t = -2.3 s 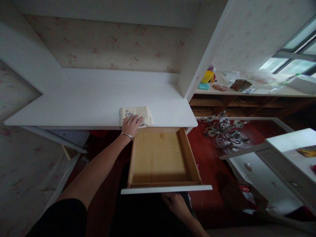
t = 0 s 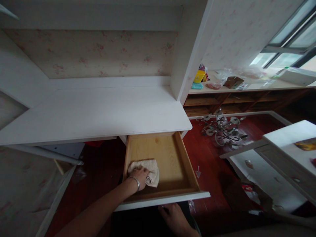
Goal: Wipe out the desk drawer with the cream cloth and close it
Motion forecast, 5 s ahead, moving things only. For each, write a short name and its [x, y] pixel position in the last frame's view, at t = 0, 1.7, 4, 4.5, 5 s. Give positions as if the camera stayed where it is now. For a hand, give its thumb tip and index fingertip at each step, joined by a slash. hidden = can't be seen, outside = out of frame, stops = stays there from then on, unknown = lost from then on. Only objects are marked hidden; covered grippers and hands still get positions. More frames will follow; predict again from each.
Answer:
cream cloth with dark print: [145, 171] [144, 163] [182, 167] [145, 179] [134, 147]
left hand: [142, 179]/[146, 172] [142, 174]/[150, 166] [180, 182]/[186, 170] [138, 185]/[141, 186] [135, 149]/[136, 151]
right hand: [159, 206]/[157, 212] [159, 205]/[157, 209] [159, 205]/[155, 207] stops

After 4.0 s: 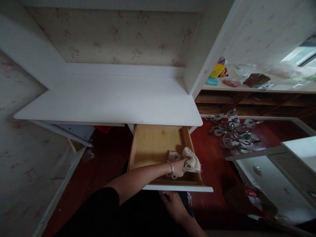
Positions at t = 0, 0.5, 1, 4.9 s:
cream cloth with dark print: [187, 161] [150, 167] [140, 136] [146, 139]
left hand: [184, 174]/[191, 164] [143, 170]/[145, 172] [142, 138]/[143, 140] [149, 139]/[148, 135]

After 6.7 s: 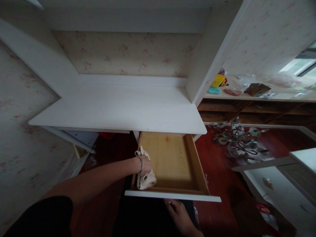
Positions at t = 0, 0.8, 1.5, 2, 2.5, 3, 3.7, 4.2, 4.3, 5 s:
cream cloth with dark print: [145, 170] [144, 155] [142, 142] [137, 171] [191, 186] [207, 172] [199, 150] [199, 179] [199, 187] [138, 170]
left hand: [144, 173]/[145, 174] [146, 164]/[151, 162] [139, 142]/[145, 140] [132, 178]/[138, 178] [186, 192]/[187, 189] [201, 175]/[210, 181] [194, 154]/[203, 152] unknown

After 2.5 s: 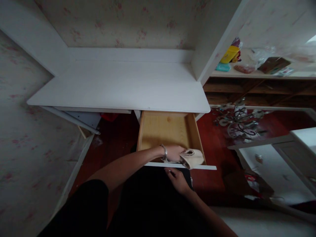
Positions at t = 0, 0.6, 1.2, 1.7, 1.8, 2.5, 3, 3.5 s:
cream cloth with dark print: [190, 157] [206, 146] [200, 127] [198, 152] [197, 158] [140, 144] [144, 120] [134, 146]
left hand: [185, 162]/[186, 159] [200, 148]/[208, 153] [194, 131]/[204, 129] unknown

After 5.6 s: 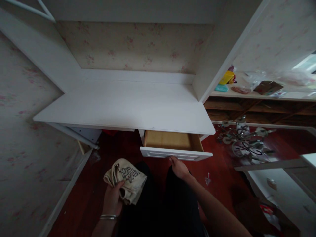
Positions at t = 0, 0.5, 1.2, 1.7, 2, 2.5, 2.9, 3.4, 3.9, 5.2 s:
cream cloth with dark print: [126, 180] [149, 171] [153, 140] [172, 140] [185, 139] [174, 144] [152, 137] [188, 139] [179, 143] [177, 143]
wooden desk drawer with white front: [174, 145] [171, 138] [171, 134] stops
left hand: [126, 181]/[121, 172] [146, 171]/[148, 165] [154, 138]/[155, 137] unknown
right hand: [171, 159]/[168, 159] [169, 139]/[168, 139] [202, 128]/[202, 124] unknown

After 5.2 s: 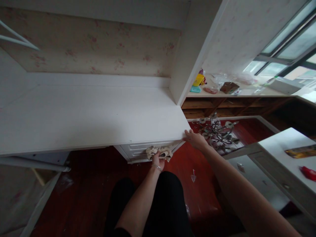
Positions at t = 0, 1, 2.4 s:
cream cloth with dark print: [159, 153] [172, 148] [112, 115]
left hand: [160, 151]/[160, 149] [172, 146]/[172, 144] [120, 134]/[120, 118]

